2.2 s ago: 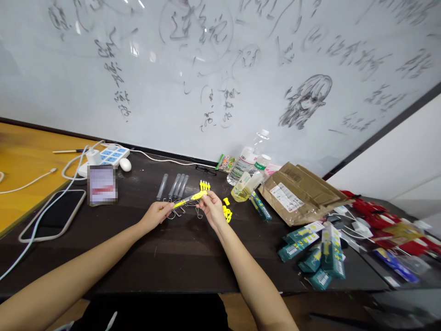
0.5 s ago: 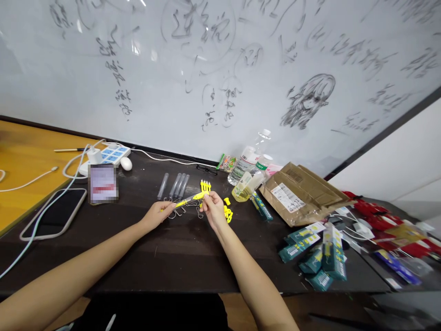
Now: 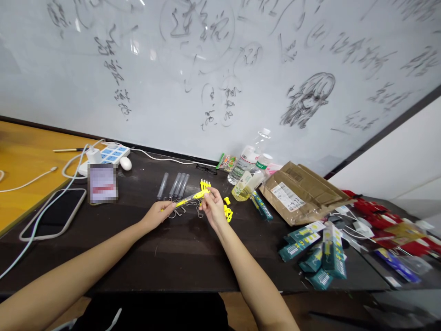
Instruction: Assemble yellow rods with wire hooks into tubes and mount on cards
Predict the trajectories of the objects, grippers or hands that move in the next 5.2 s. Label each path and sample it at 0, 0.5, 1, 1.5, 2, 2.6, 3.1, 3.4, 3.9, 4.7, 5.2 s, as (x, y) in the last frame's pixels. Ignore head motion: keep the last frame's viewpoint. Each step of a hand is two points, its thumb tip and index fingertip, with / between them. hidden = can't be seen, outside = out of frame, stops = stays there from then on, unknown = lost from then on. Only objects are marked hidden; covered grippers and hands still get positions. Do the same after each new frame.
clear tube with yellow rod, cap and hook: (184, 201) (184, 203) (185, 202) (182, 210) (170, 227) stops
left hand: (176, 205)/(167, 216) (176, 205)/(167, 216) (176, 204)/(170, 217) (181, 216)/(188, 210) (184, 216)/(189, 199) stops
right hand: (206, 195)/(208, 192) (205, 195)/(209, 198) (206, 195)/(208, 188) (203, 197)/(205, 190) (190, 206)/(189, 201) (191, 206)/(192, 197) (191, 207)/(189, 201) (191, 206)/(190, 204) (193, 204)/(193, 206) (192, 202)/(196, 208) (194, 200)/(195, 209)

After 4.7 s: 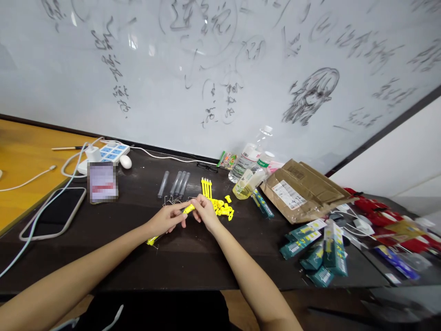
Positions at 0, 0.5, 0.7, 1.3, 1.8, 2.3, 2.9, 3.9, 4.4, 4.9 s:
clear tube with yellow rod, cap and hook: (172, 224) (171, 223) (167, 212) (167, 213) (164, 209) (163, 210) (167, 215) (166, 226) stops
metal wire ring: hidden hidden hidden hidden (190, 192) (186, 200) (179, 221) hidden hidden hidden
left hand: (187, 215)/(191, 200) (187, 214)/(191, 199) (179, 201)/(179, 185) (178, 199)/(179, 187) (179, 198)/(178, 192) (180, 202)/(177, 194) (182, 209)/(183, 203) (185, 211)/(184, 214) (185, 213)/(181, 219) (186, 208)/(179, 215)
right hand: (193, 200)/(197, 206) (195, 198)/(197, 207) (190, 204)/(188, 204) (180, 213)/(183, 212) (196, 198)/(195, 201) (184, 208)/(186, 208) (180, 216)/(185, 219) (189, 208)/(188, 208) (187, 208)/(185, 210) (188, 213)/(184, 212)

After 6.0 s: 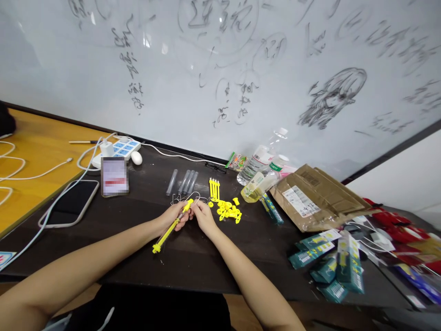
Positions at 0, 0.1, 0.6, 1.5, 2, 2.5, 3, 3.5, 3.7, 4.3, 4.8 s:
clear tube with yellow rod, cap and hook: (173, 225) (172, 225) (171, 226) (171, 228) (189, 214) (195, 202) (194, 201) (197, 198) (197, 198) (198, 203) (196, 207)
metal wire ring: (195, 197) (195, 197) (195, 197) (199, 202) (210, 195) (220, 187) (222, 190) (225, 190) (226, 190) (225, 192) (222, 189)
left hand: (188, 202)/(188, 214) (187, 202)/(188, 214) (187, 203)/(188, 213) (191, 207)/(190, 220) (194, 209)/(195, 217) (191, 207)/(189, 211) (191, 209)/(188, 206) (189, 207)/(186, 201) (189, 207)/(187, 200) (192, 210)/(191, 211) (193, 207)/(194, 218)
right hand: (191, 204)/(192, 212) (191, 204)/(193, 212) (191, 204)/(191, 212) (192, 209)/(190, 204) (207, 198)/(205, 197) (213, 194)/(211, 192) (215, 193)/(211, 190) (216, 194)/(214, 191) stops

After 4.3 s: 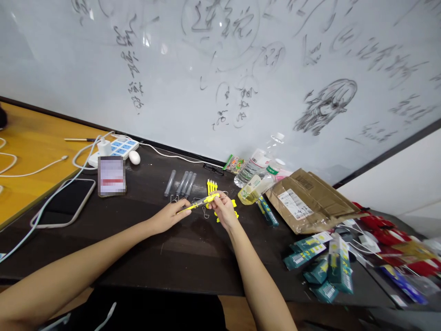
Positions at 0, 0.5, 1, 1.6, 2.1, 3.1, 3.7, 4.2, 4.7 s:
left hand: (190, 211)/(190, 212) (192, 208)/(192, 219) (193, 210)/(191, 217) (193, 210)/(191, 218) (193, 209)/(191, 218) (189, 209)/(190, 220) (188, 207)/(189, 223) (189, 208)/(183, 223) (189, 209)/(191, 224)

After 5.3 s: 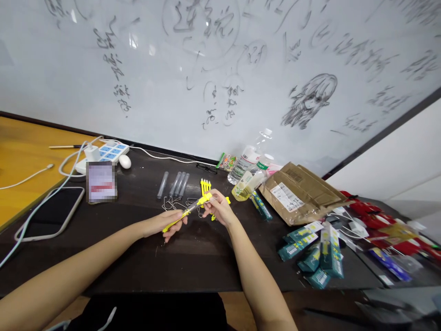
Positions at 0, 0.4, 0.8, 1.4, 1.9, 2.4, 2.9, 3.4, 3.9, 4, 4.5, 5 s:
clear tube with yellow rod, cap and hook: (187, 212) (186, 214) (186, 215) (188, 213) (187, 214) (188, 213) (186, 209) (194, 221) (194, 220) (193, 221) (186, 226) (185, 228)
metal wire ring: (214, 192) (214, 193) (215, 193) (215, 193) (214, 194) (215, 194) (195, 194) (174, 193) (174, 194) hidden hidden hidden
left hand: (184, 214)/(186, 224) (183, 212)/(183, 228) (186, 214)/(185, 227) (186, 213)/(184, 223) (185, 212)/(184, 227) (185, 212)/(185, 224) (187, 212)/(185, 217) (177, 200)/(177, 201) (176, 201)/(178, 196) (177, 201)/(181, 195) stops
right hand: (210, 199)/(206, 195) (209, 198)/(202, 194) (208, 200)/(201, 195) (211, 200)/(203, 194) (207, 200)/(201, 196) (207, 200)/(200, 195) (200, 201)/(197, 198) (190, 207)/(187, 220) (189, 208)/(183, 219) (189, 208)/(182, 219) (184, 207)/(178, 216) (183, 208)/(175, 217)

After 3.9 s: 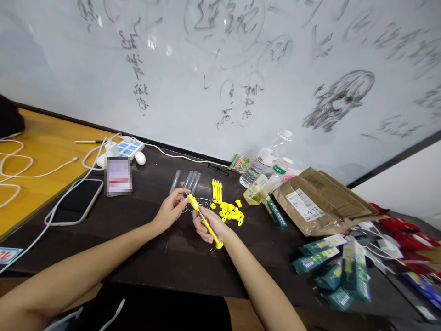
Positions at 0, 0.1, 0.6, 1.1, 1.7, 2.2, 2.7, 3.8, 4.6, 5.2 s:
clear tube with yellow rod, cap and hook: (205, 221) (204, 221) (196, 226) (195, 228) (173, 232) (174, 238) (177, 241) (180, 226) (182, 229) (179, 233)
metal wire ring: (185, 193) hidden hidden hidden (201, 203) (203, 204) (205, 205) hidden hidden hidden
left hand: (188, 200)/(190, 195) (188, 200)/(192, 194) (191, 202)/(194, 191) (190, 200)/(194, 193) (196, 205)/(199, 204) (202, 217)/(196, 230) (203, 222)/(201, 227) (197, 209)/(200, 221) (198, 210)/(198, 225) (195, 214)/(191, 227)
right hand: (200, 208)/(193, 218) (200, 208)/(193, 218) (195, 206)/(188, 215) (194, 208)/(186, 216) (201, 205)/(201, 202) (200, 206)/(208, 215) (202, 206)/(205, 216) (204, 209)/(201, 205) (203, 209)/(198, 207) (202, 214)/(196, 212)

